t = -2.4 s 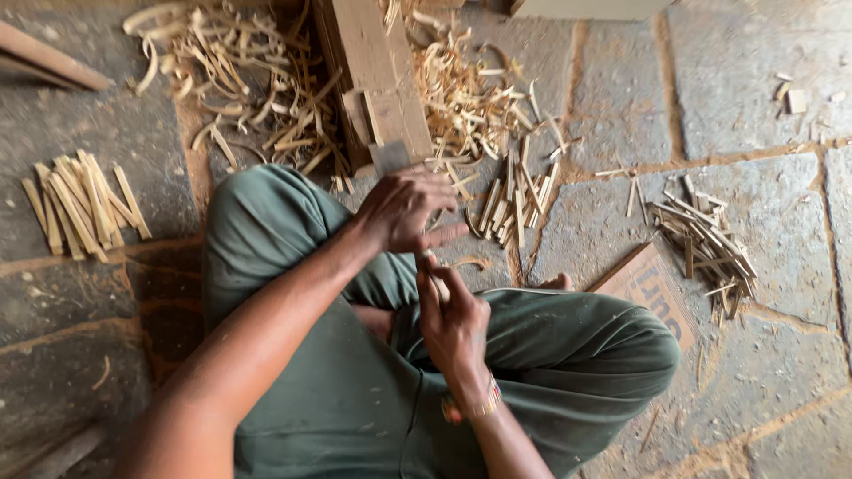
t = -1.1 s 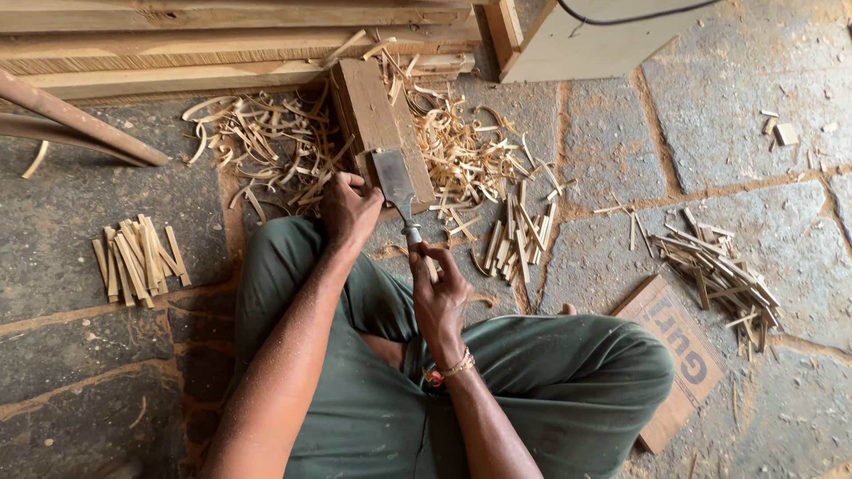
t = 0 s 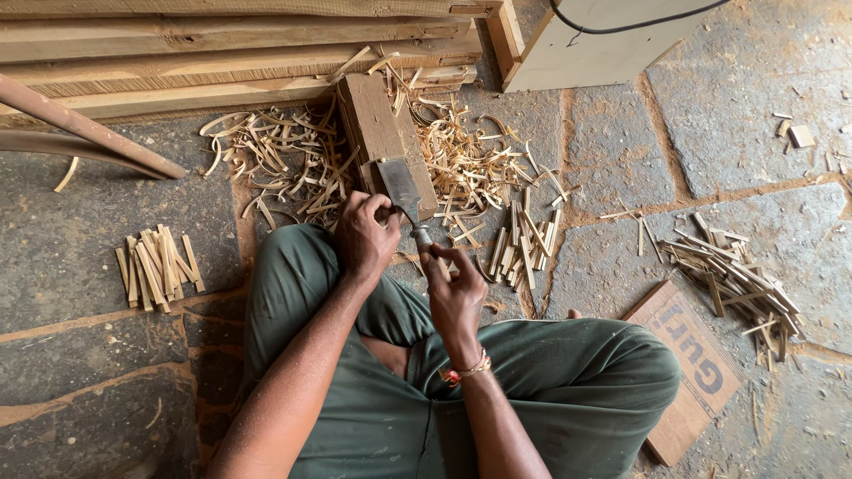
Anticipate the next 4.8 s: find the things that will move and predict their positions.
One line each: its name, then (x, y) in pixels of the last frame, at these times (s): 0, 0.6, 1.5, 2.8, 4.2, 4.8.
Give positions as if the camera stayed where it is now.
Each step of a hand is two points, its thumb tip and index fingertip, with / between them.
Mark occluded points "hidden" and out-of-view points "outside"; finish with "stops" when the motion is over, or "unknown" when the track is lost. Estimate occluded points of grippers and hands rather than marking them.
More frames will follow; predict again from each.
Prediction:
wide-blade chisel: (415, 224) (455, 224) (438, 276) (417, 228) (418, 228) (442, 226)
left hand: (392, 215)/(386, 212) (398, 214)/(388, 216) (473, 271)/(460, 261) (468, 203)/(476, 167) (474, 223)/(467, 192) (401, 189)/(384, 189)
right hand: (428, 256)/(431, 251) (459, 263)/(463, 256) (457, 330)/(462, 316) (427, 273)/(429, 269) (431, 277)/(430, 276) (450, 270)/(450, 262)

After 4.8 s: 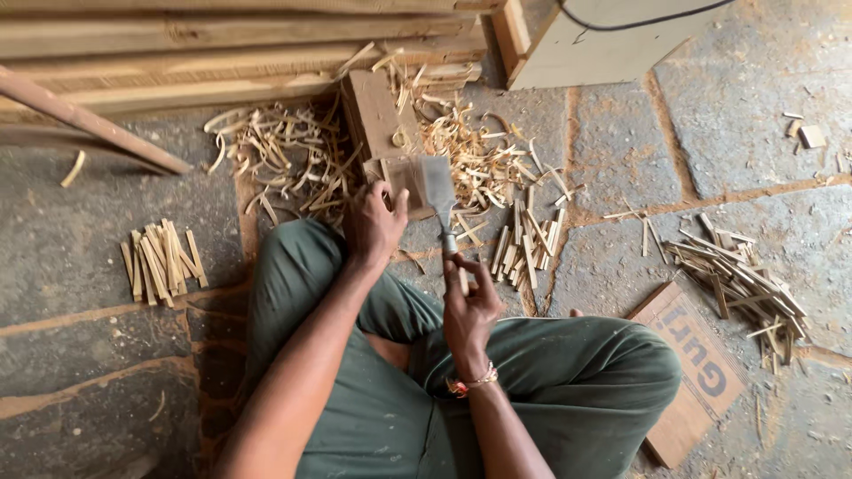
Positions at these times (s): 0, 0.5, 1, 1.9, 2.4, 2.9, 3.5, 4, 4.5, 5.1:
wide-blade chisel: (445, 224) (426, 224) (417, 226) (417, 227) (412, 234) (393, 225) (394, 225) (401, 214) (426, 223) (428, 226)
thin wooden strip: (386, 177) (363, 177) (416, 236) (147, 247) hidden hidden hidden hidden hidden hidden
thin wooden strip: hidden hidden hidden hidden hidden (506, 222) (505, 235) (462, 236) (436, 217) (369, 189)
left hand: (404, 186)/(387, 186) (370, 196)/(349, 172) (406, 249)/(407, 235) (149, 259)/(148, 252) (272, 215)/(271, 209) (493, 226)/(504, 207) (500, 216)/(501, 199) (440, 217)/(458, 205) (423, 219)/(400, 181) (363, 187)/(351, 187)
right hand: (452, 268)/(452, 261) (431, 263)/(435, 260) (420, 264)/(426, 258) (418, 265)/(427, 258) (404, 276)/(420, 262) (381, 283)/(389, 285) (388, 282)/(399, 276) (398, 267)/(420, 251) (410, 264)/(431, 257) (412, 266)/(434, 257)

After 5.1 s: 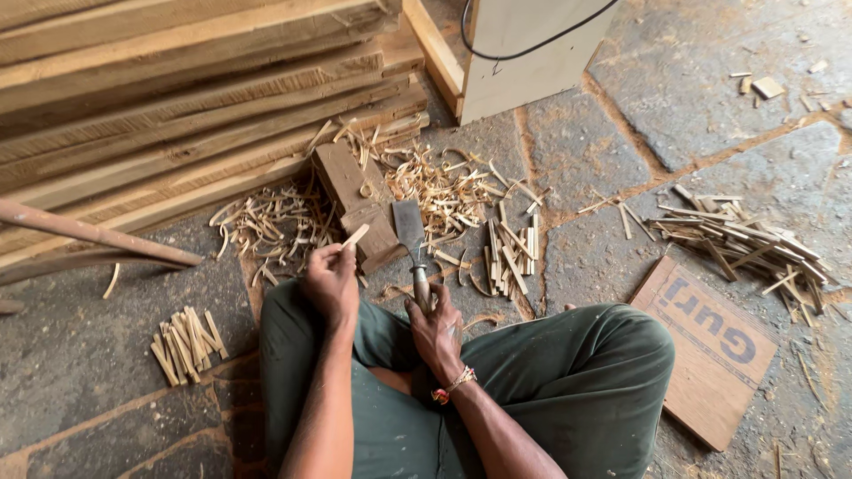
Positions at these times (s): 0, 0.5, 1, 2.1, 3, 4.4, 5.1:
wide-blade chisel: (417, 261) (418, 261) (420, 263) (436, 267) (426, 305) (409, 261) (408, 262)
thin wooden strip: (353, 239) (370, 229) (371, 226) (360, 224) stops
left hand: (348, 240)/(338, 243) (382, 241)/(369, 246) (379, 238)/(372, 251) (409, 235)/(407, 239) (461, 300)/(434, 307) (437, 236)/(437, 214) (303, 201)/(250, 199)
right hand: (410, 300)/(431, 288) (412, 304)/(433, 290) (412, 304)/(432, 292) (443, 316)/(458, 291) (455, 356)/(455, 331) (421, 297)/(423, 290) (425, 297)/(426, 289)

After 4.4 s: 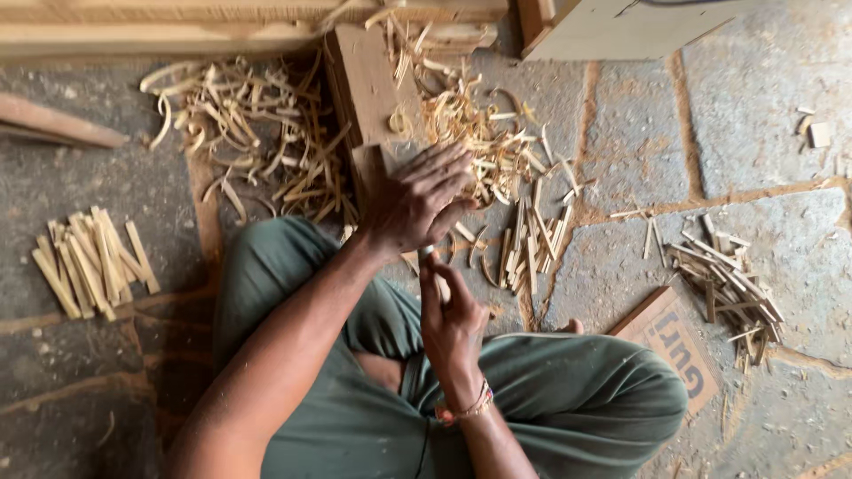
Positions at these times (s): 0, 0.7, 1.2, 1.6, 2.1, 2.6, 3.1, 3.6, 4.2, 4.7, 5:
wide-blade chisel: (421, 224) (420, 224) (434, 290) (430, 290) (428, 278) (422, 228) (445, 227) (436, 226) (434, 230) (436, 230) (451, 270)
thin wooden strip: (389, 162) (389, 162) (389, 162) (389, 162) (389, 162) (384, 159) (381, 157) (378, 154) (371, 160) (378, 170) (386, 174)
left hand: (465, 204)/(468, 172) (294, 93)/(213, 65) (481, 320)/(445, 293) (479, 309)/(435, 293) (461, 282)/(462, 256) (457, 213)/(460, 172) (390, 179)/(376, 180) (372, 173)/(376, 177) (373, 173)/(366, 177) (372, 151)/(361, 166) (484, 286)/(467, 255)
right hand: (428, 274)/(429, 264) (430, 273)/(432, 262) (455, 357)/(460, 336) (450, 352)/(452, 330) (442, 337)/(439, 336) (440, 268)/(440, 257) (454, 277)/(456, 261) (442, 275)/(446, 261) (439, 277)/(442, 264) (441, 279)/(445, 266) (466, 332)/(470, 314)

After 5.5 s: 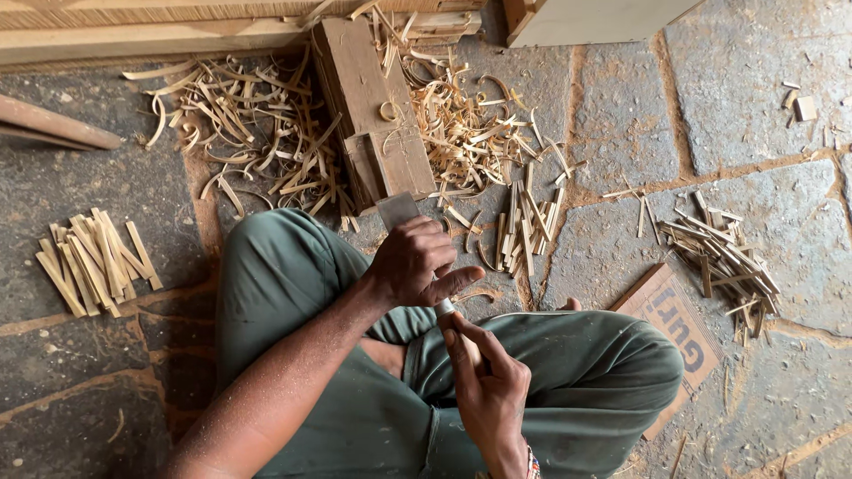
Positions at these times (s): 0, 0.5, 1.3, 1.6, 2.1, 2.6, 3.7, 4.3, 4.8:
wide-blade chisel: (429, 273) (427, 276) (424, 221) (460, 248) (429, 269) (426, 270) (439, 212) (433, 214) (437, 267)
thin wooden strip: (378, 164) (378, 164) (378, 164) (378, 164) (378, 164) (378, 164) (370, 148) (369, 148) (382, 160)
left hand: (478, 281)/(430, 275) (476, 304)/(462, 265) (459, 236)/(461, 193) (484, 278)/(480, 238) (475, 277)/(445, 268) (469, 273)/(463, 242) (379, 161)/(369, 167) (374, 162)/(370, 177) (482, 271)/(453, 262)
right hand: (454, 337)/(457, 317) (448, 337)/(447, 335) (437, 262)/(437, 254) (477, 312)/(478, 293) (456, 334)/(456, 318) (446, 327)/(446, 324) (450, 262)/(449, 249) (440, 263)/(443, 254) (465, 331)/(465, 313)

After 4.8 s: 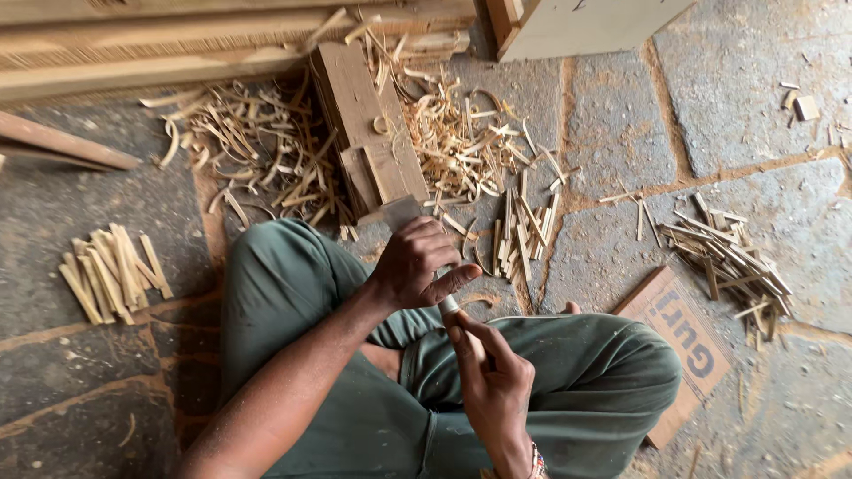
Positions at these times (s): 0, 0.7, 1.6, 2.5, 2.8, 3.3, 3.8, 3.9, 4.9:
wide-blade chisel: (433, 273) (432, 279) (439, 214) (446, 257) (437, 254) (437, 257) (438, 259) (437, 259) (448, 263)
thin wooden strip: (374, 174) (374, 174) (374, 174) (381, 165) (408, 160) (400, 180) (376, 177) (375, 176) (383, 186)
left hand: (476, 275)/(450, 268) (476, 301)/(461, 274) (464, 223)/(469, 184) (384, 180)/(377, 184) (402, 174)/(395, 166) (404, 187)/(401, 173) (373, 177)/(374, 183) (372, 177)/(374, 181) (391, 155)/(377, 163)
right hand: (461, 334)/(461, 316) (457, 334)/(456, 332) (459, 270)/(453, 260) (460, 313)/(463, 298) (450, 306)/(454, 297) (446, 305)/(449, 297) (445, 307)/(449, 298) (446, 307)/(450, 298) (462, 322)/(466, 306)

